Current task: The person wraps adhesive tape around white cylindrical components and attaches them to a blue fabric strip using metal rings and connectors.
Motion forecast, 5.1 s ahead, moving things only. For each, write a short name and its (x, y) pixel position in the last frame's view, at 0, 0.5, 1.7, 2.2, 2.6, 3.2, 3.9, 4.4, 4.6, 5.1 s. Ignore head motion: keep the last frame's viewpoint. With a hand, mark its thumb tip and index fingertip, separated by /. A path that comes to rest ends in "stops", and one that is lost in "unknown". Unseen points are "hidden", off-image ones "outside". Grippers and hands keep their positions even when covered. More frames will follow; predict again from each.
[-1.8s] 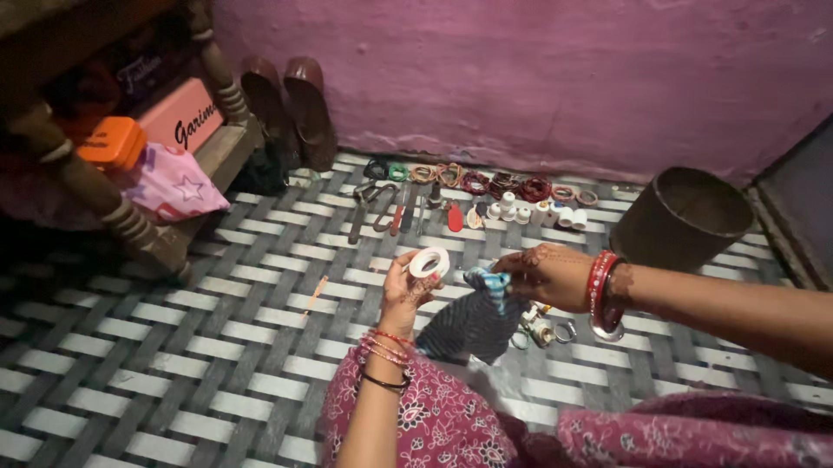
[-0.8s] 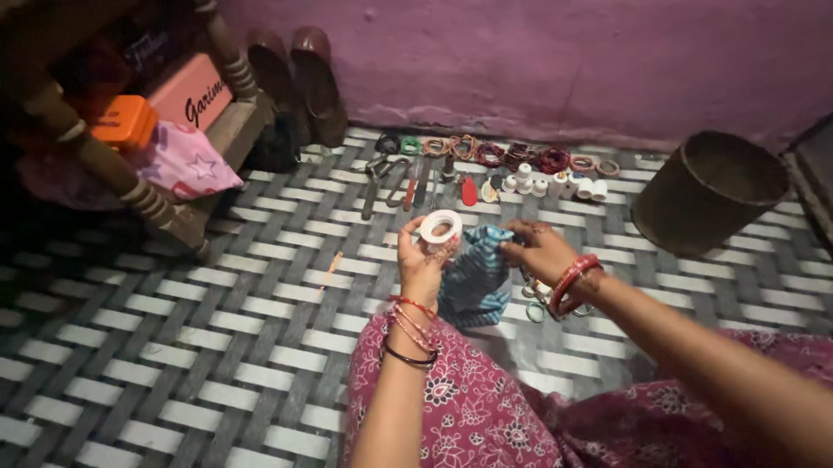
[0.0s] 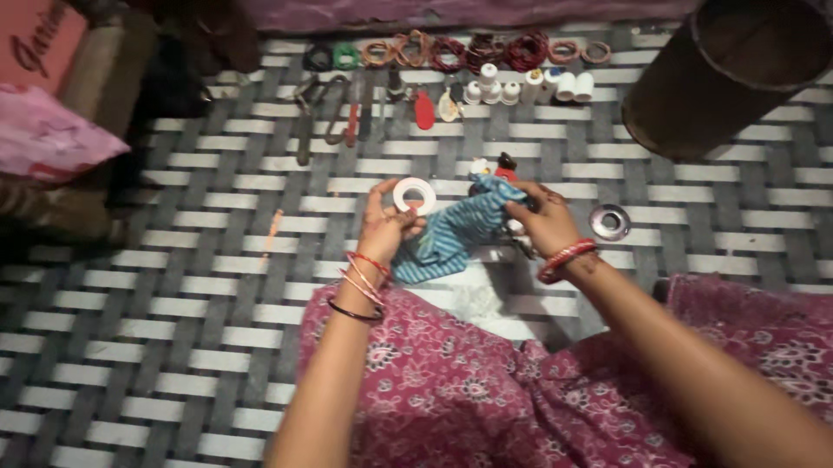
white tape roll: (414, 196) (472, 152) (548, 123) stops
blue striped cloth: (456, 234) (482, 214) (504, 198) (482, 251) (486, 270) (461, 279) (455, 281) (488, 303) (500, 302) (498, 304)
round chrome metal flange: (609, 222) (609, 222) (609, 222) (609, 222) (609, 222) (614, 215) (574, 244) (493, 259) (490, 266) (485, 272)
left hand: (413, 213)/(398, 185) (468, 163)/(454, 146) (511, 154)/(503, 153) (469, 223)/(473, 222) (477, 236)/(469, 235) (547, 303)/(546, 258) (535, 301)/(529, 265) (475, 274)/(481, 260) (476, 266)/(473, 256) (473, 275)/(463, 253)
right hand: (508, 208)/(505, 193) (522, 191)/(524, 177) (540, 183)/(541, 168) (505, 188)/(498, 189) (520, 247)/(526, 227) (577, 245)/(592, 222) (558, 288)/(553, 266) (502, 300)/(491, 268) (516, 268)/(517, 249) (530, 277)/(532, 264)

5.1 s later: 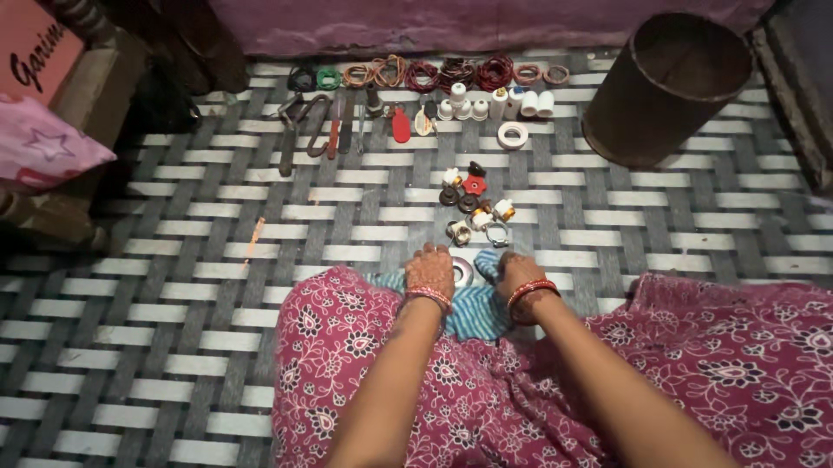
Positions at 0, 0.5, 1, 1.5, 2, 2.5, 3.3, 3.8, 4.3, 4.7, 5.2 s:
blue striped cloth: (474, 307) (471, 307) (466, 303) (466, 306) (467, 306) (465, 311) (471, 294) (445, 269) (464, 285) (449, 262) (473, 282)
round chrome metal flange: (458, 272) (455, 274) (458, 269) (458, 266) (456, 268) (457, 263) (460, 254) (460, 246) (460, 237) (467, 240) (476, 243)
left hand: (447, 275)/(438, 255) (451, 276)/(440, 258) (443, 270)/(440, 263) (443, 270)/(435, 264) (451, 272)/(439, 261) (450, 274)/(441, 267) (455, 255)/(452, 256) (451, 262)/(453, 251) (465, 257)/(456, 250) (461, 264)/(457, 247) (475, 268)/(466, 259)
right hand: (504, 279)/(505, 268) (491, 273)/(501, 265) (478, 284)/(487, 278) (482, 287)/(487, 272) (486, 283)/(485, 273) (479, 290)/(477, 279) (498, 234)/(513, 235) (448, 271)/(443, 239) (481, 236)/(482, 214) (458, 248)/(446, 228) (500, 233)/(483, 243)

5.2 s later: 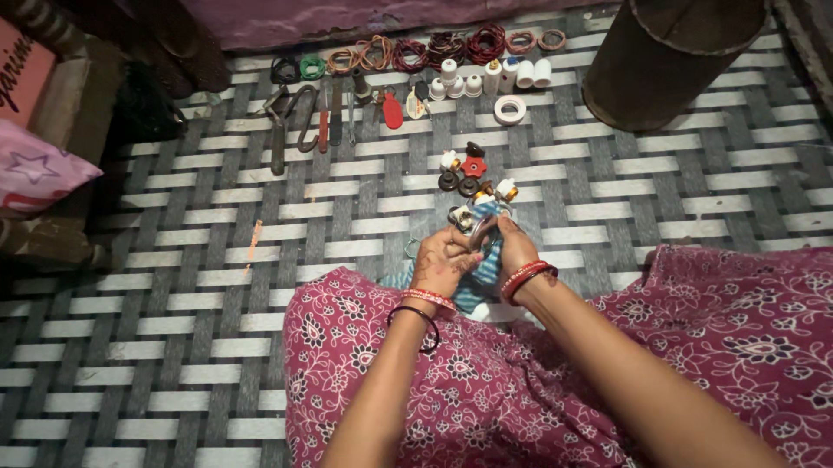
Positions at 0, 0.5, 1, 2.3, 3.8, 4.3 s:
blue striped cloth: (480, 270) (464, 276) (456, 259) (467, 256) (476, 286) (482, 287)
round chrome metal flange: (480, 233) (465, 227) (451, 221) hidden (486, 248) (489, 243)
left hand: (482, 257)/(471, 248) (477, 263)/(479, 260) (450, 235)/(458, 238) (475, 260)/(486, 266) (481, 253)/(482, 255) (486, 257)/(478, 258)
right hand: (504, 217)/(487, 229) (468, 234)/(469, 230) (452, 258)/(469, 210) (483, 230)/(475, 205) (497, 213)/(499, 228) (527, 217)/(500, 235)

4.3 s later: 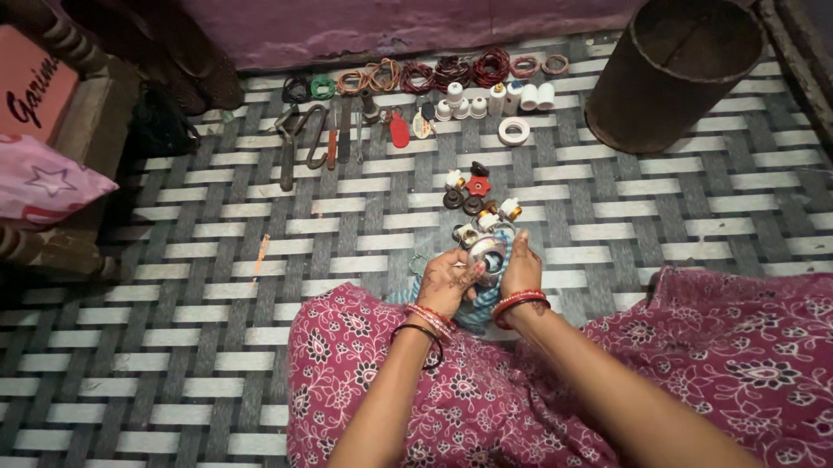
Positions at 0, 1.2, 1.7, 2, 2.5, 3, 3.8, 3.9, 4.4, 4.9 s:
blue striped cloth: (480, 299) (484, 282) (458, 252) (470, 285) (459, 251) (471, 269) (468, 260) (470, 265) (451, 245) (467, 273)
round chrome metal flange: (487, 256) (468, 243) (467, 249) (467, 253) (467, 253) (467, 252) (471, 254) (472, 254) (463, 246) (454, 237)
left hand: (483, 269)/(476, 271) (453, 257)/(458, 251) (447, 267)/(455, 259) (468, 267)/(478, 266) (440, 266)/(444, 264) (462, 264)/(470, 258) (467, 267)/(475, 269) (470, 264)/(477, 267) (439, 266)/(442, 268) (437, 243)/(444, 235)
right hand: (525, 230)/(498, 248) (504, 221)/(495, 226) (440, 279)/(435, 235) (471, 247)/(475, 208) (451, 271)/(433, 247) (475, 246)/(485, 208) (464, 257)/(470, 211) (473, 248)/(482, 205) (438, 280)/(428, 236) (477, 235)/(473, 234)

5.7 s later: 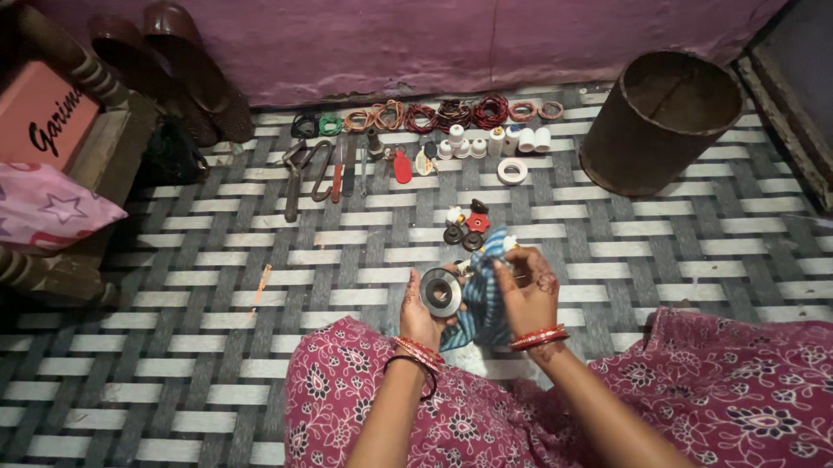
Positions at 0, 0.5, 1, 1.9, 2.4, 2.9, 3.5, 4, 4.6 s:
blue striped cloth: (483, 296) (457, 301) (470, 311) (477, 309) (479, 316) (481, 320) (483, 323) (477, 322) (485, 321)
round chrome metal flange: (440, 292) (446, 292) (452, 291) (464, 292) (474, 276) (467, 299) (467, 293) stops
left hand: (410, 272)/(452, 272) (432, 275)/(448, 276) (436, 272)/(464, 270) (469, 294)/(467, 292) (466, 289)/(466, 283) (476, 308)/(464, 298) (475, 297)/(465, 287) (473, 289)/(462, 282) (474, 297)/(469, 287)
right hand: (498, 264)/(504, 258) (464, 309)/(450, 294) (471, 290)/(476, 293) (486, 284)/(475, 270) (493, 287)/(495, 286) (486, 293)/(479, 286) (491, 285)/(487, 278) (482, 295)/(479, 296) (490, 278)/(491, 276)

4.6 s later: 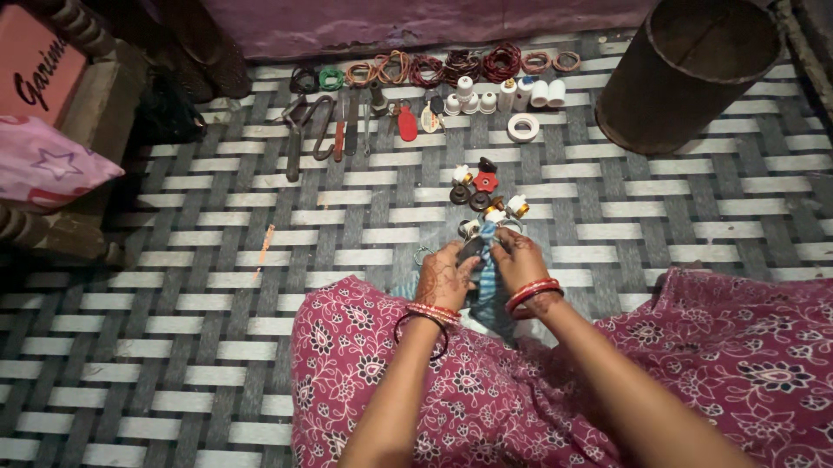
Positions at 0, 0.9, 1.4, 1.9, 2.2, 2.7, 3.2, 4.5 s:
left hand: (475, 262)/(471, 252) (477, 261)/(469, 255) (476, 264)/(470, 254) (482, 266)/(473, 261) (479, 264)/(472, 254) (480, 269)/(472, 259) (477, 261)/(473, 255) (458, 245)/(461, 250)

